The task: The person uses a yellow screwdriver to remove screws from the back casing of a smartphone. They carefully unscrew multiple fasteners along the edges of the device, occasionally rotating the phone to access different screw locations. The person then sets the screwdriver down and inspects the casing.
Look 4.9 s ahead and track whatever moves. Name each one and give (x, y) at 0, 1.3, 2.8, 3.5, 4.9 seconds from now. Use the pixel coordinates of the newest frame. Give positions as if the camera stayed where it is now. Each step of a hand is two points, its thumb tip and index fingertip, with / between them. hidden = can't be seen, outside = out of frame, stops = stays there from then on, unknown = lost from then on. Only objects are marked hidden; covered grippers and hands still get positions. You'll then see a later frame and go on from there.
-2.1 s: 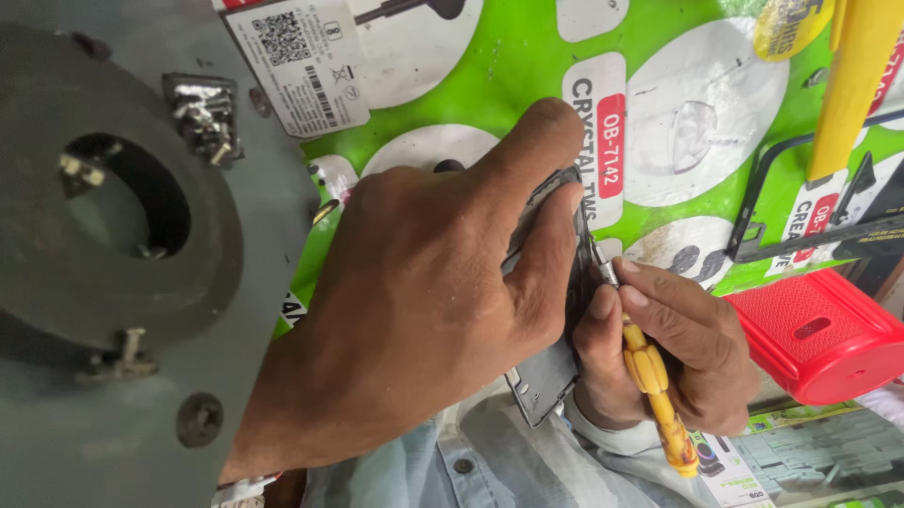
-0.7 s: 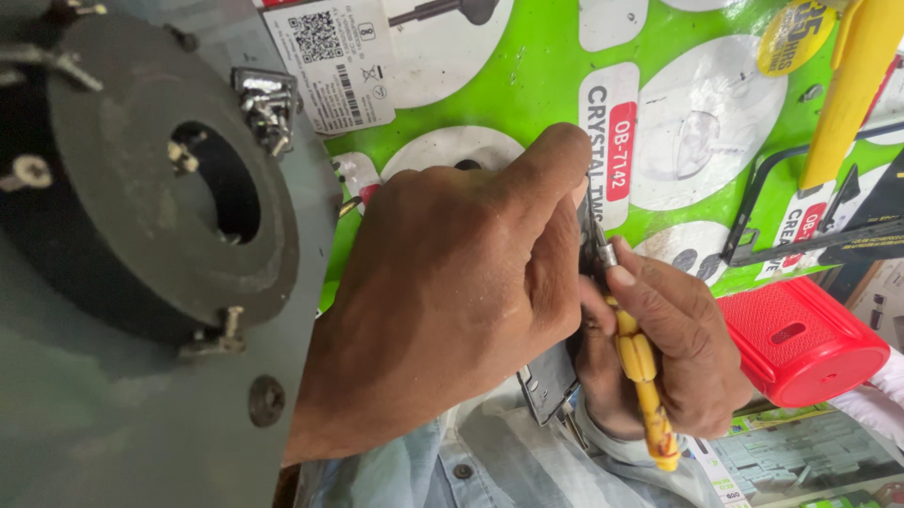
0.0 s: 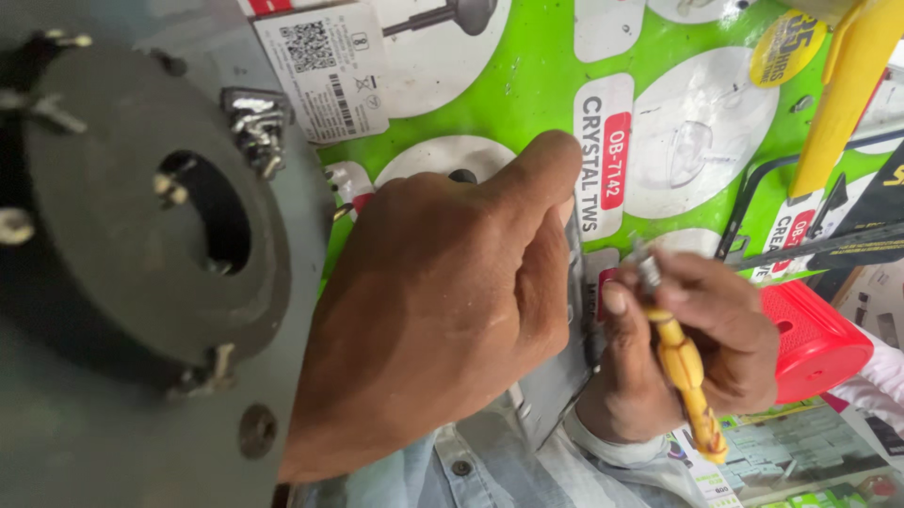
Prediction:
yellow precision screwdriver: (679, 361) (612, 390) (649, 392) (619, 395) (608, 386)
black smartphone casing: (565, 346) (516, 421) (519, 413) (519, 397) (511, 418)
left hand: (558, 224)/(550, 203) (562, 255)/(527, 262) (559, 246)/(536, 238) (560, 232)/(532, 233) (574, 293)/(543, 238)
right hand: (622, 290)/(670, 304) (564, 314)/(602, 313) (611, 306)/(653, 333) (571, 302)/(612, 319) (567, 299)/(596, 306)

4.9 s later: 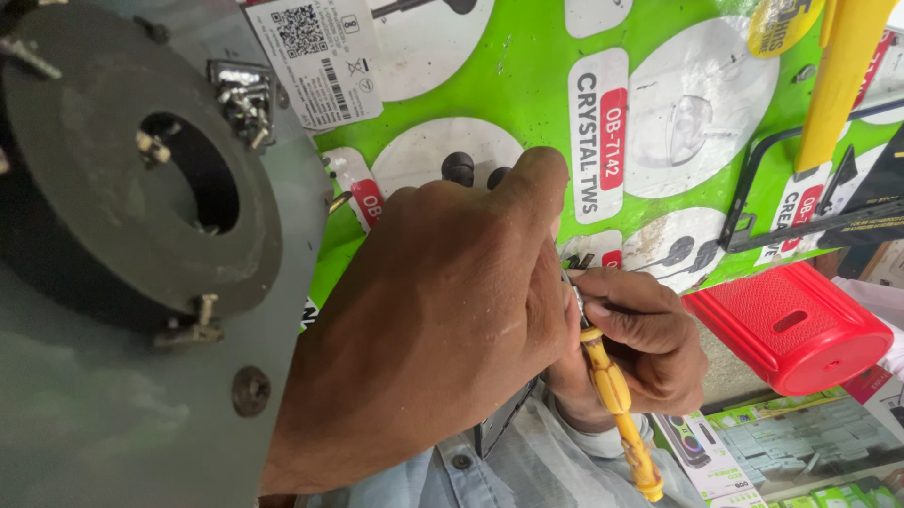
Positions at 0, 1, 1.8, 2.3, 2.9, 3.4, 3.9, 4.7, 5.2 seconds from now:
yellow precision screwdriver: (610, 387) (589, 378) (599, 377) (605, 386) (662, 420) outside outside outside outside
black smartphone casing: (503, 421) (496, 432) (506, 425) (510, 425) (532, 402) (662, 454) outside hidden hidden
left hand: (569, 292)/(537, 236) (556, 285)/(535, 251) (555, 261)/(530, 230) (556, 258)/(534, 232) (614, 266)/(588, 216) (692, 413)/(721, 357) outside unknown
right hand: (568, 297)/(598, 304) (548, 307)/(595, 304) (546, 307)/(598, 299) (550, 313)/(599, 304) (619, 342)/(652, 341) outside outside outside outside

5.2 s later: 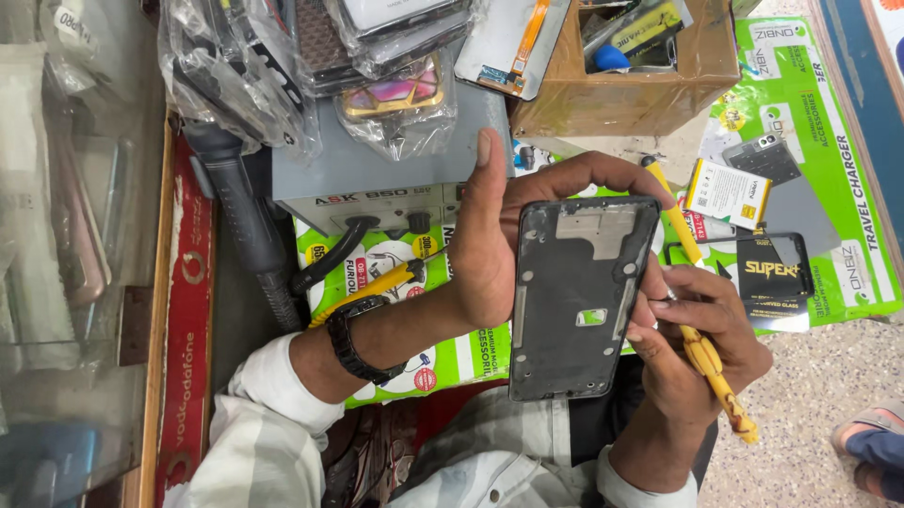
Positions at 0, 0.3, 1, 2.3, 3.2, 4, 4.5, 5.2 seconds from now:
yellow precision screwdriver: (703, 358) (710, 364) (698, 412) (669, 432) (662, 428) (628, 409) (620, 417) (616, 424)
black smartphone casing: (579, 296) (587, 302) (581, 369) (599, 395) (605, 403) (619, 305) (617, 312) (615, 316)
left hand: (472, 132)/(633, 219) (484, 136)/(647, 225) (614, 209)/(669, 319) (621, 354)/(664, 349) (620, 345)/(664, 332) (597, 312)/(646, 280) (592, 333)/(649, 293) (601, 334)/(652, 288)
right hand: (626, 324)/(662, 309) (630, 323)/(665, 310) (628, 369)/(672, 352) (601, 367)/(641, 366) (602, 357)/(649, 363) (578, 352)/(617, 355) (560, 366)/(602, 361) (560, 379)/(600, 371)

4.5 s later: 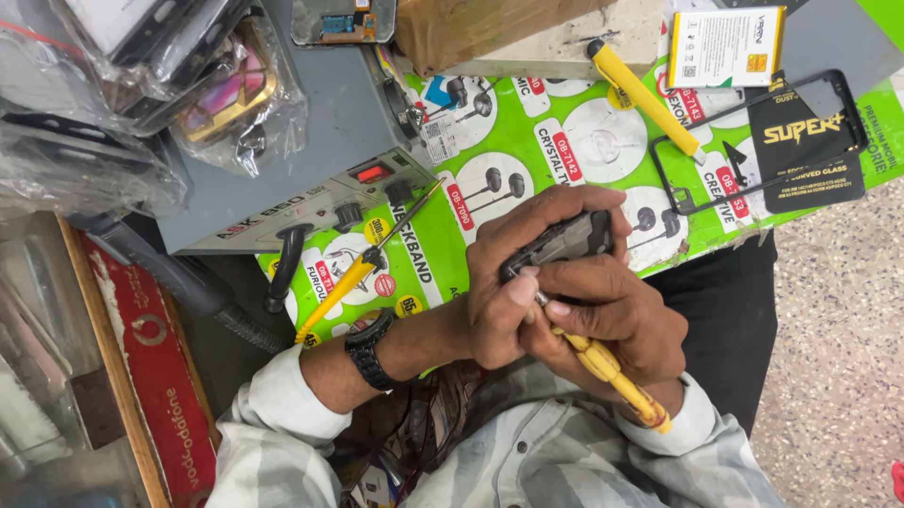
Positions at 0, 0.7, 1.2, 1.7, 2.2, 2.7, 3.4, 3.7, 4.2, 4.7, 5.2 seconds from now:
yellow precision screwdriver: (597, 361) (598, 368) (597, 371) (609, 372) (616, 363) (609, 368) (621, 349) (623, 344) (629, 335) (620, 331) (612, 345)
black smartphone casing: (559, 247) (559, 251) (563, 254) (563, 261) (564, 256) (565, 257) (552, 263) (549, 260) (549, 255) (554, 254) (559, 262)
left hand: (531, 282)/(599, 211) (544, 279)/(599, 204) (554, 278)/(607, 206) (560, 269)/(609, 207) (570, 263)/(612, 209) (573, 272)/(615, 215) (602, 310)/(604, 205) (619, 299)/(608, 211) (632, 284)/(610, 210) (632, 273)/(606, 204) (635, 281)/(609, 201)
right hand: (524, 319)/(565, 304) (532, 330)/(567, 314) (532, 331)/(573, 308) (546, 326)/(595, 315) (555, 304)/(591, 295) (545, 313)/(595, 304) (576, 283)/(603, 285) (575, 280)/(609, 284) (580, 260)/(614, 271) (591, 252)/(627, 281) (593, 264)/(627, 287)

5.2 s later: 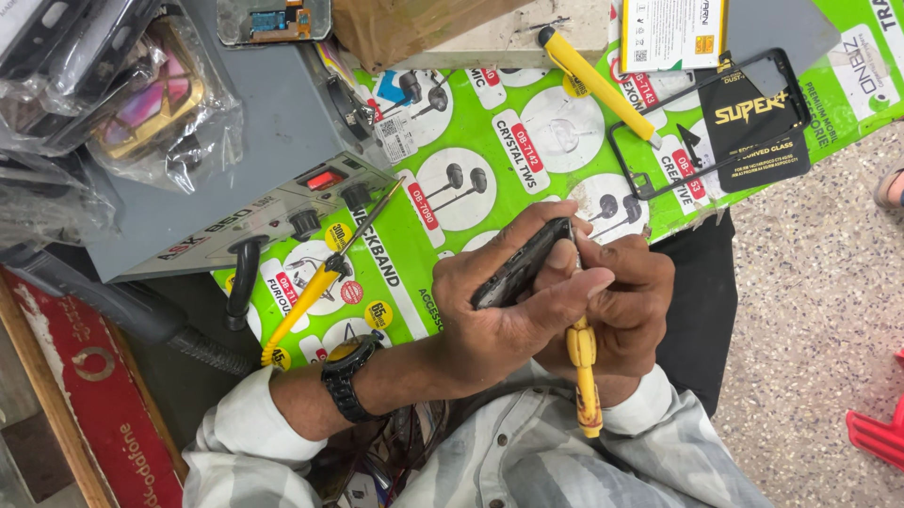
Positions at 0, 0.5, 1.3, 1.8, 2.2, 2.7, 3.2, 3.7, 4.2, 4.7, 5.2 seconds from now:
yellow precision screwdriver: (581, 344) (578, 344) (668, 242) (675, 243) (677, 244) (705, 237) (754, 220) (715, 217) (726, 203) (695, 207) (717, 229)
black smartphone casing: (520, 265) (516, 260) (458, 219) (461, 219) (460, 213) (465, 218) (512, 182) (544, 246) (572, 256) (561, 261) (548, 246)
left hand: (598, 279)/(566, 199) (574, 257)/(559, 204) (307, 158)/(413, 126) (321, 153)/(430, 140) (318, 150)/(428, 137) (319, 141)/(424, 119) (313, 138)/(431, 128) (517, 186)/(521, 176) (548, 183)/(576, 221) (569, 211)/(556, 218) (553, 163)/(530, 236)
right hand: (556, 263)/(591, 284) (556, 269)/(591, 283) (588, 231)/(605, 209) (581, 249)/(613, 231) (579, 249)/(611, 231) (631, 205)/(617, 204) (644, 192)/(700, 189) (636, 190)/(668, 207) (622, 199)/(680, 196) (599, 211)/(653, 207) (633, 194)/(667, 212)

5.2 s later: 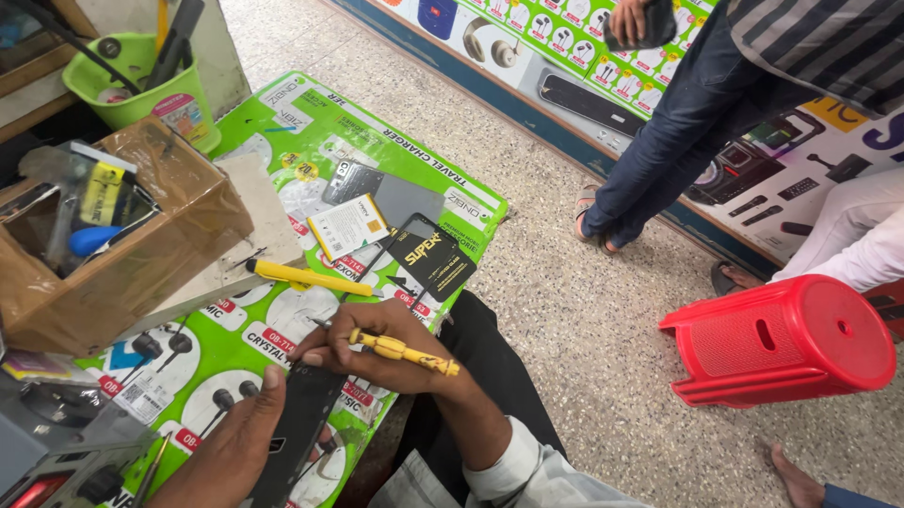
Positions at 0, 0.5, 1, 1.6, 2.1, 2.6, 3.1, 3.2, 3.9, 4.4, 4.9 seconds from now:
yellow precision screwdriver: (388, 347) (392, 346) (385, 349) (405, 392) (381, 417) (365, 431) (365, 441) (364, 447) (375, 438) (374, 442) (368, 455)
black smartphone casing: (299, 430) (305, 436) (299, 442) (258, 489) outside outside outside outside outside outside outside
left hand: (275, 365)/(311, 422) (299, 379)/(310, 442) (279, 378)/(309, 411) (181, 399)/(323, 366) (152, 410)/(321, 414) (161, 414)/(323, 452) (242, 445)/(289, 358) (243, 437)/(287, 357) (238, 440)/(292, 399) (247, 428)/(286, 398) (259, 425)/(294, 393)
right hand: (317, 361)/(348, 358) (332, 386)/(367, 352) (314, 388)/(356, 349) (355, 370)/(390, 349) (325, 400)/(341, 386) (308, 415)/(319, 404) (307, 425)/(322, 415) (302, 430)/(323, 419) (312, 419)/(330, 412) (319, 413)/(339, 412) (323, 420)/(332, 413)

